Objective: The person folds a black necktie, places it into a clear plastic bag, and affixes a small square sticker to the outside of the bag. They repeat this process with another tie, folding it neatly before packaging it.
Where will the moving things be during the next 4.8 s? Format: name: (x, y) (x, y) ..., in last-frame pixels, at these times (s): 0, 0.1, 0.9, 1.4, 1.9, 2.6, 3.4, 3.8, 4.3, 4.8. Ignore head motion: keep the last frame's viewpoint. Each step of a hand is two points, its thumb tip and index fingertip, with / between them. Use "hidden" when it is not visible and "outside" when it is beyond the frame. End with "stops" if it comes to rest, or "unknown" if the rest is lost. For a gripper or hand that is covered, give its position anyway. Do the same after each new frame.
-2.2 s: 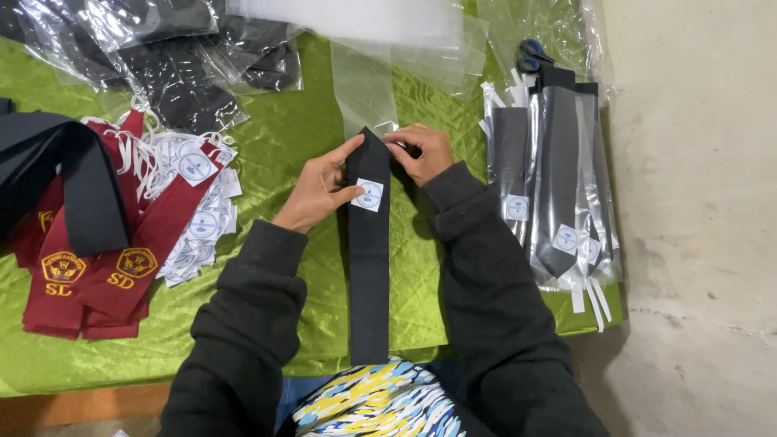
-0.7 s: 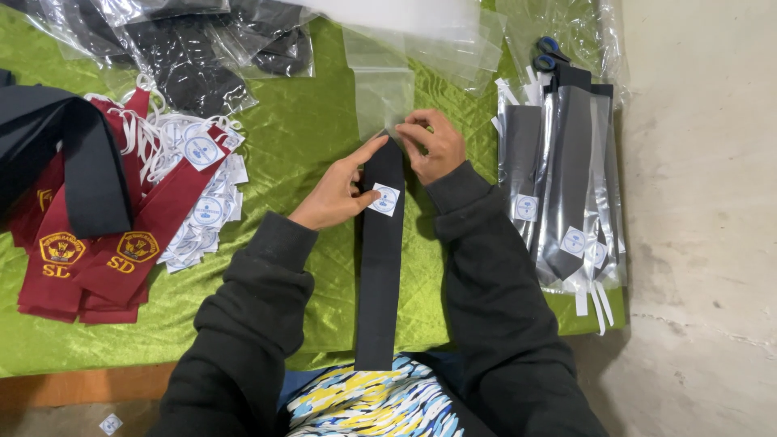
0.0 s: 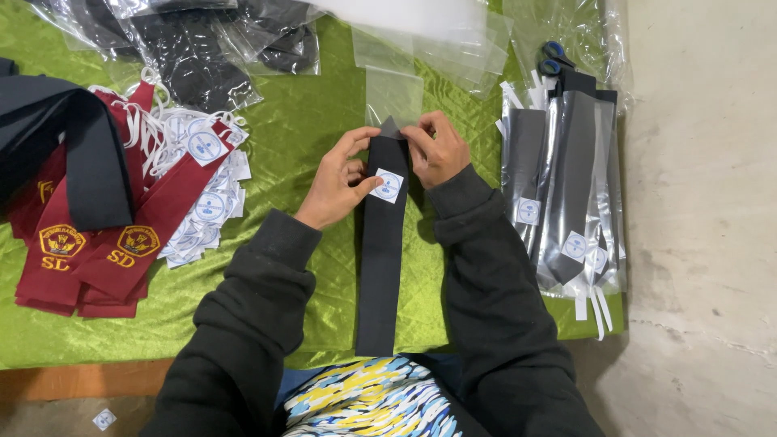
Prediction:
clear plastic bag: (391, 83) (392, 83) (373, 78) (365, 78) (362, 81) (365, 84) (372, 86) (374, 84) (368, 86) (374, 89)
white square sticker with blue logo: (387, 186) (387, 186) (385, 180) (382, 182) (381, 180) (386, 185) (377, 199) stops
left hand: (379, 180)/(379, 132) (378, 180)/(380, 130) (374, 175)/(366, 118) (354, 153)/(360, 131) (357, 150)/(357, 127) (361, 153)/(345, 107) (350, 152)/(347, 106) (354, 157)/(352, 108) (356, 158)/(357, 114) (348, 136)/(342, 102)
right hand: (413, 128)/(405, 133) (413, 130)/(407, 136) (400, 151)/(416, 132) (392, 154)/(413, 161) (394, 153)/(410, 123) (400, 146)/(398, 142) (387, 159)/(388, 135) (394, 152)/(413, 113) (405, 156)/(393, 144) (386, 158)/(389, 151)

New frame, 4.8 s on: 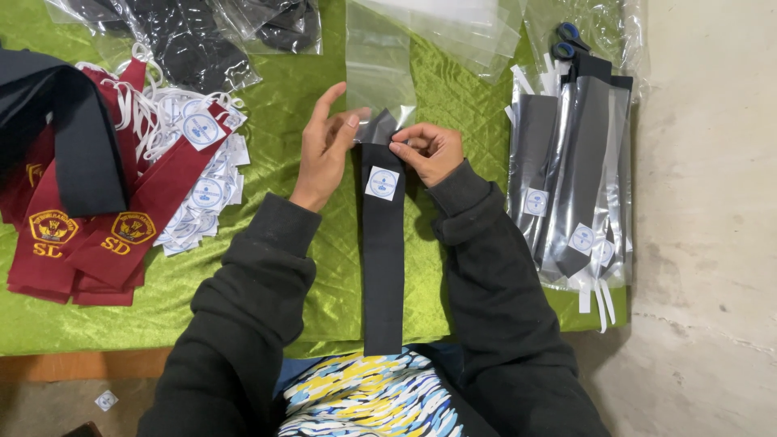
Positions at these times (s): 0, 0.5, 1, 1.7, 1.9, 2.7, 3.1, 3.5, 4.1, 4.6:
black necktie: (382, 232) (381, 233) (380, 227) (381, 215) (381, 215) (381, 207) stops
white square sticker with blue logo: (381, 183) (378, 185) (376, 180) (370, 180) (370, 181) (370, 177) (369, 176) (392, 169) stops
left hand: (351, 119)/(345, 83) (371, 137)/(350, 83) (371, 142)/(354, 83) (365, 140)/(355, 83) (362, 125)/(353, 87) (362, 127)/(316, 76) (356, 118)/(332, 85) stops
right hand: (390, 143)/(393, 135) (388, 157)/(407, 138) (388, 161)/(410, 140) (387, 172)/(412, 155) (387, 171)/(416, 161) (374, 183)/(391, 157) (378, 176)/(386, 172) (387, 163)/(387, 154) (385, 158)/(418, 164) (401, 168)/(414, 171)

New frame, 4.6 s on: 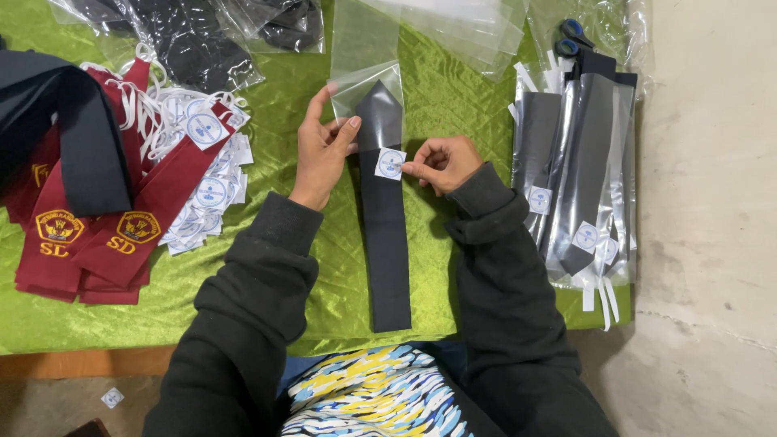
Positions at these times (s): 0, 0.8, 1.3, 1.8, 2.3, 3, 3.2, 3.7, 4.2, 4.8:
white square sticker with blue logo: (390, 164) (390, 165) (389, 168) (390, 169) (392, 170) (380, 158) (380, 158) (380, 154) stops
left hand: (355, 119)/(332, 86) (353, 117)/(333, 87) (353, 118)/(334, 88) (354, 118)/(337, 89) (354, 119)/(338, 89) (358, 121)/(343, 89) (359, 120)/(346, 88) (370, 133)/(344, 82) (374, 134)/(356, 86) (367, 133)/(351, 86)
right hand: (403, 167)/(416, 170) (403, 155)/(406, 160) (404, 156)/(407, 158) (401, 158)/(404, 159) (395, 163)/(403, 162) (389, 153)/(395, 157) (389, 151)/(396, 156) (402, 149)/(411, 167) (399, 165)/(404, 177) (393, 188)/(401, 197)

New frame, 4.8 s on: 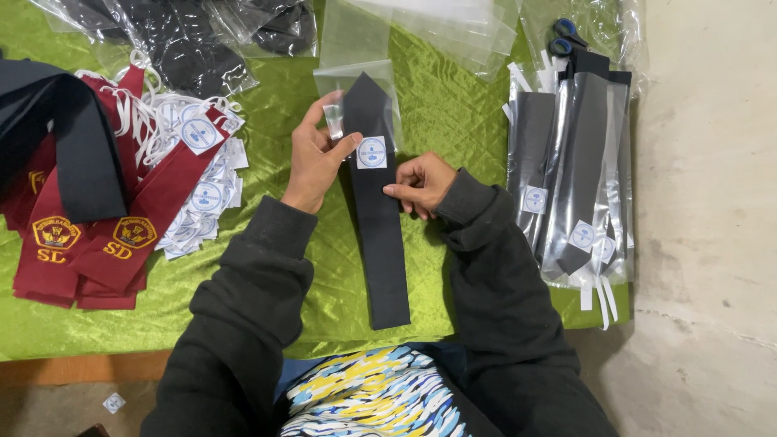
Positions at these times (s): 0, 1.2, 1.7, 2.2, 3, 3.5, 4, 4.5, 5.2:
black necktie: (376, 200) (382, 168) (381, 157) (384, 161) (375, 157) (375, 145) (373, 128) (378, 108) (380, 123)
clear plastic bag: (356, 73) (357, 68) (353, 66) (361, 77) (368, 84) (368, 84) (367, 84) (373, 90) (376, 105)
white square sticker with blue logo: (371, 152) (372, 116) (370, 98) (368, 94) (376, 89) (376, 77) (367, 60) (374, 42) (375, 55)
left hand: (360, 135)/(343, 88) (369, 147)/(355, 101) (372, 151)/(360, 106) (372, 140)/(369, 123) (370, 143)/(360, 126) (369, 147)/(358, 125) (367, 152)/(359, 125) (374, 156)/(371, 129) (387, 178)/(379, 137)
right hand: (388, 189)/(395, 198) (392, 183)/(408, 197) (396, 189)/(412, 205) (400, 187)/(416, 204) (390, 217)/(395, 227) (388, 220)/(389, 231) (390, 221)/(397, 233) (388, 189)/(392, 217) (391, 210)/(397, 228)

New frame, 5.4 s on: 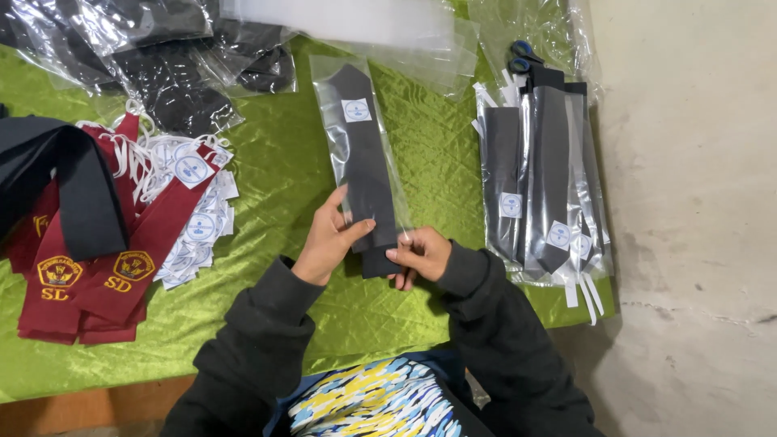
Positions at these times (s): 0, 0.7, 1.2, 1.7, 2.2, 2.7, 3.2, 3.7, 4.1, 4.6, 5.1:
black necktie: (367, 172) (364, 233) (365, 242) (368, 254) (368, 255) (362, 261) (400, 281) (395, 155) (370, 168) (361, 153) (359, 154)
clear plastic bag: (361, 154) (361, 221) (363, 228) (362, 234) (364, 238) (359, 247) (386, 269) (385, 178) (367, 188) (357, 172) (357, 172)
white square sticker with blue logo: (356, 110) (349, 169) (354, 179) (355, 192) (357, 192) (343, 199) (356, 218) (373, 241) (372, 230) (364, 219) (365, 218)
left hand: (374, 221)/(360, 179) (374, 298)/(356, 254) (371, 304)/(353, 260) (372, 307)/(357, 263) (374, 316)/(357, 274) (382, 320)/(368, 282) (382, 286)/(394, 219) (397, 159)/(393, 144) (357, 153)/(362, 128) (350, 140)/(344, 113) (364, 158)/(342, 111)
right hand: (387, 254)/(396, 268) (392, 332)/(392, 354) (390, 348)/(376, 362) (398, 355)/(398, 379) (396, 357)/(398, 382) (410, 352)/(416, 317) (469, 327)/(471, 327) (430, 123)/(432, 83) (393, 131)/(383, 130) (370, 145)/(368, 135) (379, 138)/(372, 137)

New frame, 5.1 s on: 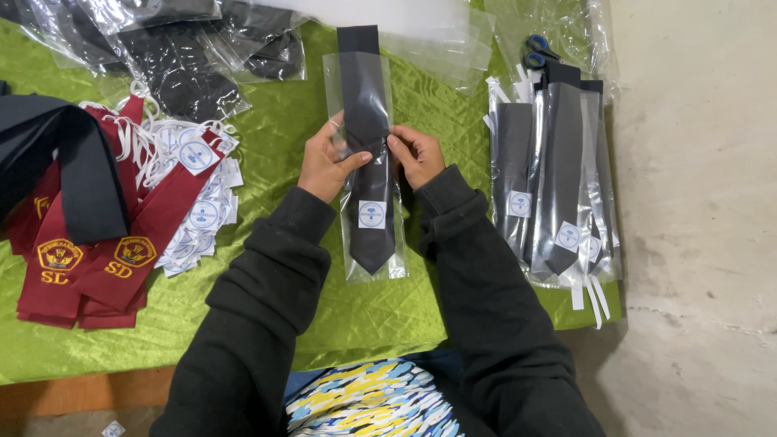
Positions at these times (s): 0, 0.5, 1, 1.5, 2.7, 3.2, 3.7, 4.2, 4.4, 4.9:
black necktie: (368, 149) (368, 149) (368, 156) (363, 155) (372, 172) (373, 171) (377, 187) (376, 191) (376, 195) (376, 202)
clear plastic bag: (365, 168) (369, 171) (366, 174) (365, 173) (371, 185) (371, 194) (376, 211) (375, 212) (375, 216) (376, 223)
white square sticker with blue logo: (371, 215) (377, 218) (368, 222) (367, 221) (371, 233) (372, 240) (375, 254) (374, 258) (374, 261) (376, 268)
left hand: (373, 154)/(352, 104) (365, 143)/(355, 109) (346, 131)/(348, 109) (353, 136)/(350, 107) (365, 138)/(369, 145) (368, 151)/(360, 114) (357, 145)/(362, 134) (362, 142)/(362, 134) (370, 148)/(371, 131) (363, 135)/(364, 128)
right hand: (389, 134)/(382, 132) (377, 143)/(376, 145) (383, 140)/(384, 149) (381, 143)/(382, 137) (383, 141)/(389, 154) (377, 141)/(381, 139) (391, 138)/(398, 154) (389, 140)/(391, 152) (390, 135)/(394, 158) (387, 140)/(400, 164)

